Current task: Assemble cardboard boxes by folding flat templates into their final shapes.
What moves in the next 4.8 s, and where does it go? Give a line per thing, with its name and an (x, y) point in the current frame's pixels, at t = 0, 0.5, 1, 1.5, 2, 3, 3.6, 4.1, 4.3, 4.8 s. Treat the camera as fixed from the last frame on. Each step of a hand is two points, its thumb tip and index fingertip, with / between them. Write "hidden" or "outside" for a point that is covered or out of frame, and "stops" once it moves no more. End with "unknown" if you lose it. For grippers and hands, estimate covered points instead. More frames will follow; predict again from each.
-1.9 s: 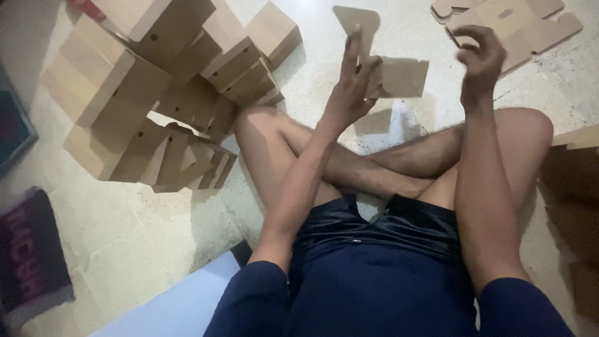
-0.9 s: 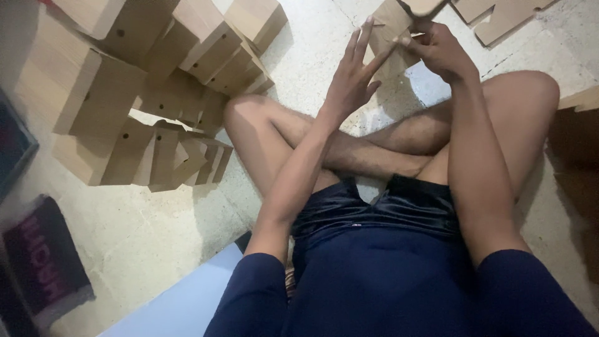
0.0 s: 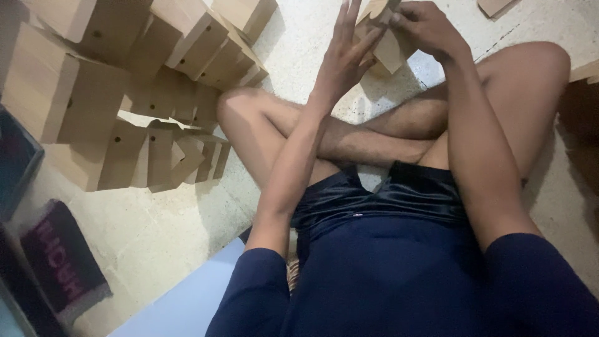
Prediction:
brown cardboard box: (388, 37) (391, 47) (394, 48) (393, 50) (386, 50) (373, 42) (366, 34) (365, 24) (382, 4) (355, 19)
left hand: (374, 52)/(384, 23) (377, 66)/(379, 29) (373, 64)/(383, 36) (367, 62)/(373, 42) (370, 67)/(370, 38) (370, 61)/(366, 36) (359, 56)/(358, 24) (370, 44)/(363, 15) (374, 47)/(372, 4) (347, 23)/(323, 15)
right hand: (390, 12)/(389, 26) (392, 23)/(386, 5) (380, 11)/(385, 14) (385, 26)/(389, 22) (382, 26)/(383, 25) (376, 25)/(372, 20) (387, 60)/(372, 21) (385, 51)/(376, 10) (414, 11)/outside (369, 51)/outside

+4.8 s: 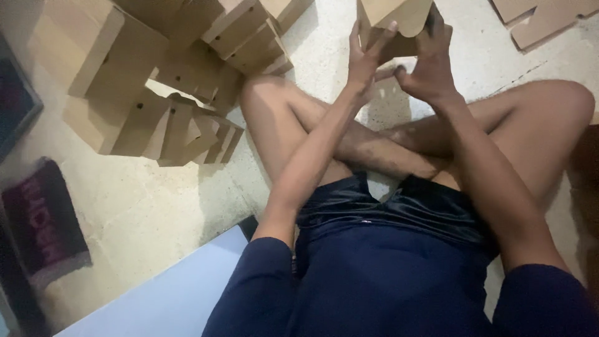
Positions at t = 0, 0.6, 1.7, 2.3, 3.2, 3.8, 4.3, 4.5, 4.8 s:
brown cardboard box: (397, 28) (402, 29) (399, 31) (397, 31) (401, 23) (441, 20) (426, 41) stops
left hand: (394, 30)/(363, 18) (398, 38)/(366, 19) (385, 38)/(384, 37) (386, 37)/(386, 35) (384, 46)/(399, 43) (383, 41)/(389, 27) (410, 60)/(429, 10) (411, 62)/outside (413, 62)/(416, 13)
right hand: (402, 62)/(413, 9) (412, 31)/(419, 33) (397, 25)/outside (405, 35)/(405, 21) (450, 49)/outside (442, 53)/(467, 1) (421, 63)/(433, 16) (418, 54)/(436, 16) (428, 32)/(443, 19)

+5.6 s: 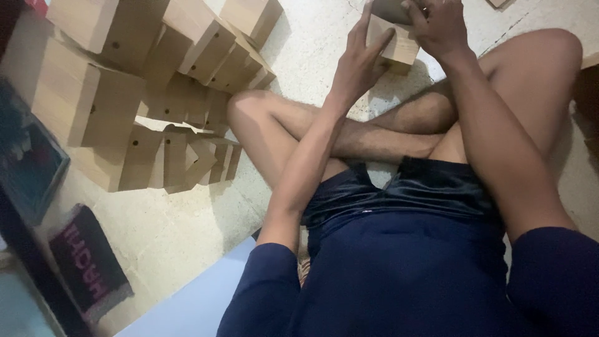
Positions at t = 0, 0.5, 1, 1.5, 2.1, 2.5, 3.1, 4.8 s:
brown cardboard box: (393, 42) (396, 43) (385, 42) (385, 39) (388, 40) (378, 41) (408, 15) (374, 20)
left hand: (386, 63)/(391, 30) (380, 61)/(385, 40) (366, 55)/(377, 35) (371, 50)/(376, 37) (362, 54)/(371, 34) (380, 57)/(368, 12) (385, 41)/(355, 4) (360, 27)/(341, 2)

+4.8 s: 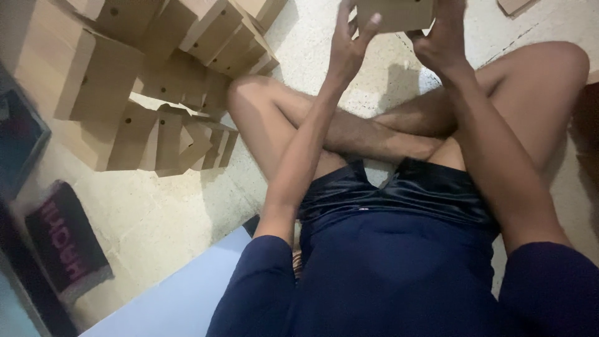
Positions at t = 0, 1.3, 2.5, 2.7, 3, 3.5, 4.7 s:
brown cardboard box: (395, 13) (387, 17) (393, 54) (386, 57) (392, 19) (367, 11) hidden
left hand: (380, 20)/outside (353, 12)/(360, 5) (368, 87)/(390, 17) (364, 89)/(388, 18) (377, 48)/(365, 38) (342, 24)/(329, 13) (306, 31)/(284, 23)
right hand: (414, 19)/outside (423, 4)/outside (399, 68)/(397, 19) (406, 56)/(402, 16) (412, 32)/(414, 29) (369, 29)/(387, 29) outside

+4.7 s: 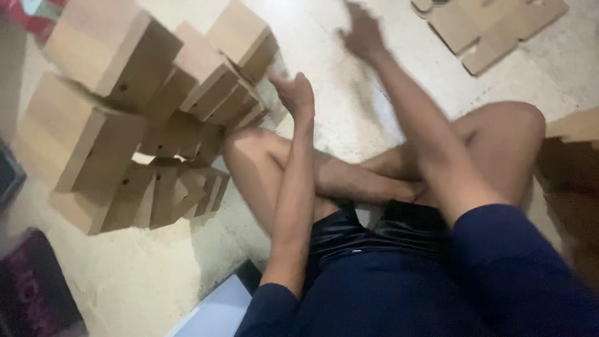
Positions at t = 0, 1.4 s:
flat cardboard box template: (491, 19) (499, 41)
left hand: (297, 77)/(276, 69) (358, 89)/(365, 83)
right hand: (341, 29)/(349, 0) (480, 71)/(493, 59)

